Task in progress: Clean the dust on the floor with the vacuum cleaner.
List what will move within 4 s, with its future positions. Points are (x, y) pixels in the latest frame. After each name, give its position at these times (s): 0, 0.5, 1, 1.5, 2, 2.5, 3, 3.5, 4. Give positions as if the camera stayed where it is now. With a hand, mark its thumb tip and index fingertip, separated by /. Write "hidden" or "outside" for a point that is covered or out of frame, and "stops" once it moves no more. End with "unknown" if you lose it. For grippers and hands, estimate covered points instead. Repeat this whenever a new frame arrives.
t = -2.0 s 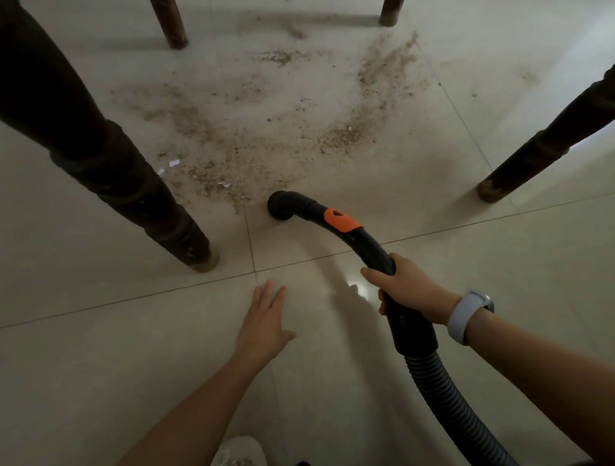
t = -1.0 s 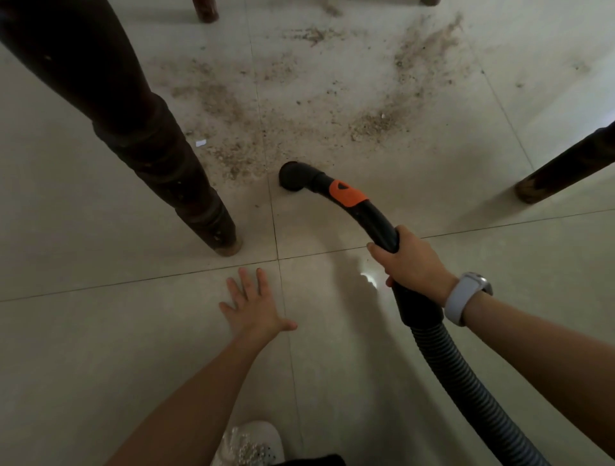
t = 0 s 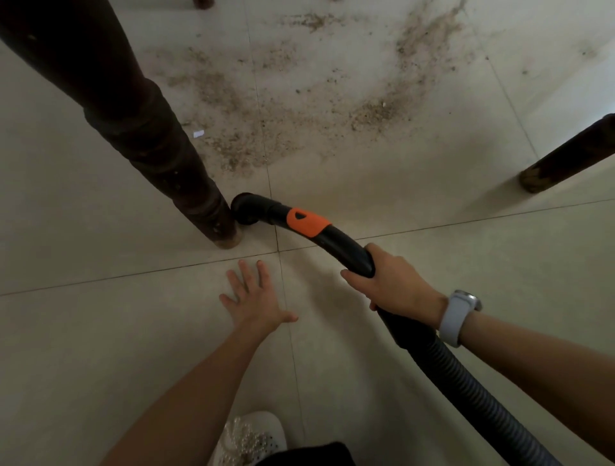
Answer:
black and orange vacuum hose handle with nozzle: (340, 245) (371, 256) (426, 245) (453, 278) (453, 259) (493, 296) (408, 303) (436, 322) (523, 349)
left hand: (297, 316)/(257, 261) (296, 316)/(257, 261) (294, 314)/(257, 260) (295, 310)/(271, 261) (310, 317)/(297, 269) (303, 320)/(293, 272) (270, 320)/(252, 289) (272, 316)/(259, 288) (324, 316)/(316, 279)
right hand: (339, 268)/(353, 262) (374, 282)/(391, 275) (428, 270)/(443, 265) (457, 304)/(471, 301) (452, 276)/(459, 260) (487, 308)/(501, 302) (410, 317)/(414, 303) (446, 335)/(450, 322) (532, 365)/(538, 353)

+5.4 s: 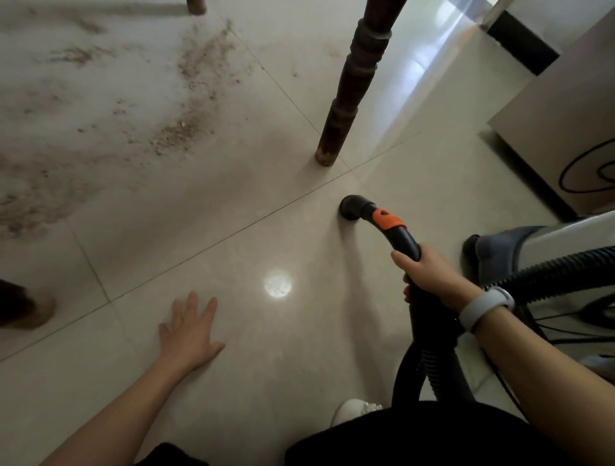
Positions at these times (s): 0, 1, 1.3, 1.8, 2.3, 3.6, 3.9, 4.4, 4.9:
black and orange vacuum hose handle with nozzle: (403, 241) (303, 210) (270, 168) (274, 162) (268, 158) (248, 162) (256, 162) (217, 188) (234, 164)
left hand: (226, 338)/(213, 294) (199, 334)/(191, 289) (163, 316)/(152, 276) (183, 247)/(173, 217) (191, 291)/(164, 257) (191, 300)/(154, 264) stops
right hand: (390, 254)/(398, 258) (311, 245)/(321, 241) (278, 194)/(290, 190) (281, 183)/(288, 168) (262, 176)/(276, 176) (247, 182)/(259, 180) (252, 180)/(264, 179) (219, 208)/(231, 206) (232, 183)/(243, 185)

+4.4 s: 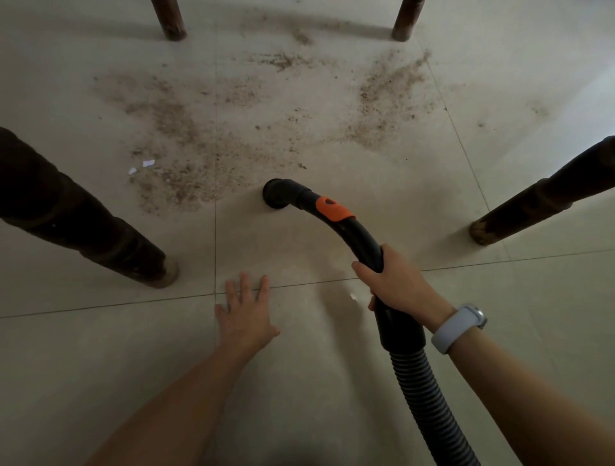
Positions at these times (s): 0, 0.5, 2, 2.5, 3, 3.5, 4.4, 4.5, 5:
black and orange vacuum hose handle with nozzle: (358, 238) (386, 218) (248, 221) (231, 226) (236, 227) (290, 236) (292, 249) (285, 257) (277, 224)
left hand: (279, 326)/(263, 273) (280, 325)/(263, 273) (233, 336)/(201, 287) (229, 338)/(200, 288) stops
right hand: (352, 261)/(364, 262) (375, 238)/(384, 242) (242, 246)/(256, 243) (230, 250)/(243, 243) (236, 252)/(252, 245) (288, 260)/(303, 255) (289, 275)/(301, 271) (286, 283)/(298, 277) (273, 249)/(291, 245)

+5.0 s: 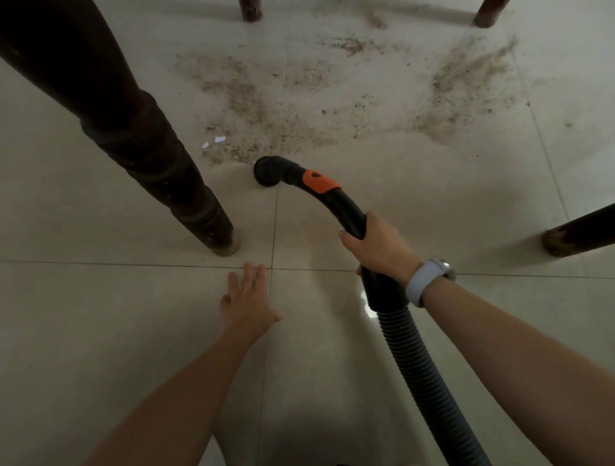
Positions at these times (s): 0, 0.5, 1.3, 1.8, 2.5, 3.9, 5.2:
black and orange vacuum hose handle with nozzle: (344, 207) (258, 193) (323, 192) (380, 189) (474, 195) (463, 187) (302, 183)
left hand: (279, 313)/(258, 262) (279, 312)/(258, 260) (279, 312)/(258, 261) (279, 312)/(258, 262) (335, 310)/(310, 256) (350, 308)/(334, 251) (270, 310)/(262, 253)
right hand: (339, 231)/(354, 230) (279, 205)/(283, 195) (334, 207)/(345, 198) (383, 209)/(401, 201) (464, 217)/(484, 217) (443, 206)/(454, 209) (297, 205)/(311, 201)

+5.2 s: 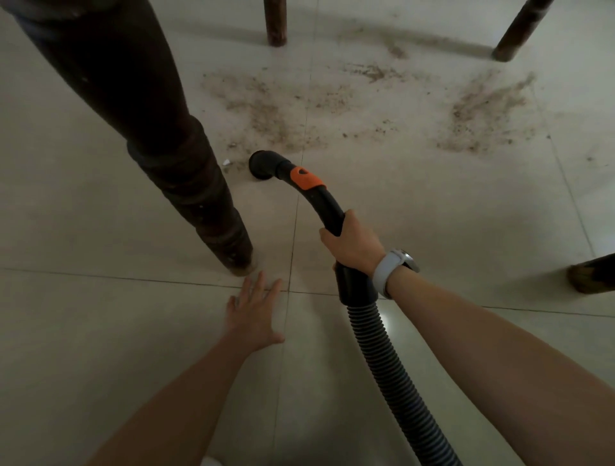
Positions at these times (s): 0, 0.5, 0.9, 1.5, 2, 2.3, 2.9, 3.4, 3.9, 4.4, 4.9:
black and orange vacuum hose handle with nozzle: (327, 207) (279, 202) (277, 175) (313, 184) (350, 183) (380, 181) (450, 181) (534, 203) (602, 226) (564, 269) (575, 300)
left hand: (284, 335)/(278, 275) (277, 337)/(278, 275) (275, 336)/(277, 276) (277, 334)/(276, 275) (298, 329)/(277, 276) (301, 330)/(277, 276) (356, 317)/(338, 264) (392, 323)/(379, 270) (391, 325)/(388, 269) (389, 326)/(387, 270) (380, 324)/(384, 270)
right hand: (320, 229)/(334, 225) (285, 220)/(298, 212) (287, 190)/(296, 186) (319, 201)/(332, 196) (359, 199)/(371, 193) (383, 199)/(398, 193) (450, 202)/(466, 197) (528, 224)/(546, 223) (584, 246)/(604, 251) (542, 291)/(561, 295) (552, 323)/(570, 327)

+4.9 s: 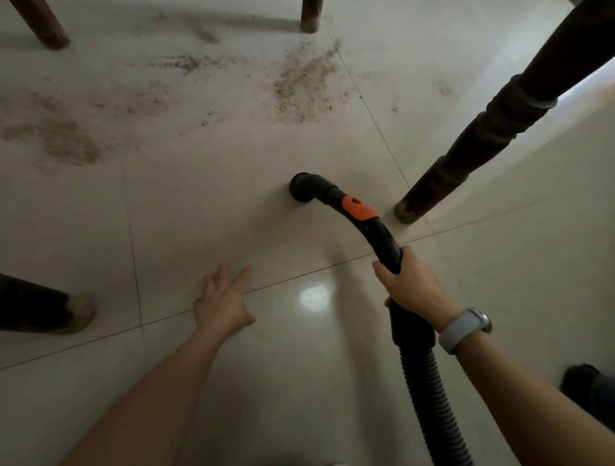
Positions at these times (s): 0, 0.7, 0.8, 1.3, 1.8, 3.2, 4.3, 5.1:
black and orange vacuum hose handle with nozzle: (381, 238) (421, 289) (412, 299) (458, 347) (502, 377) (524, 382) (482, 451) (406, 406)
left hand: (254, 316)/(246, 263) (263, 322)/(252, 284) (260, 323)/(250, 286) (276, 334)/(268, 293) (290, 347)/(284, 307) (319, 346)/(317, 310) (296, 365)/(300, 324) (292, 359)/(279, 330)
right hand: (371, 264)/(385, 262) (410, 316)/(428, 316) (402, 325)/(420, 324) (445, 373)/(467, 378) (480, 400)/(506, 409) (516, 347)/(533, 333) (456, 392)/(471, 369) (372, 373)/(377, 328)

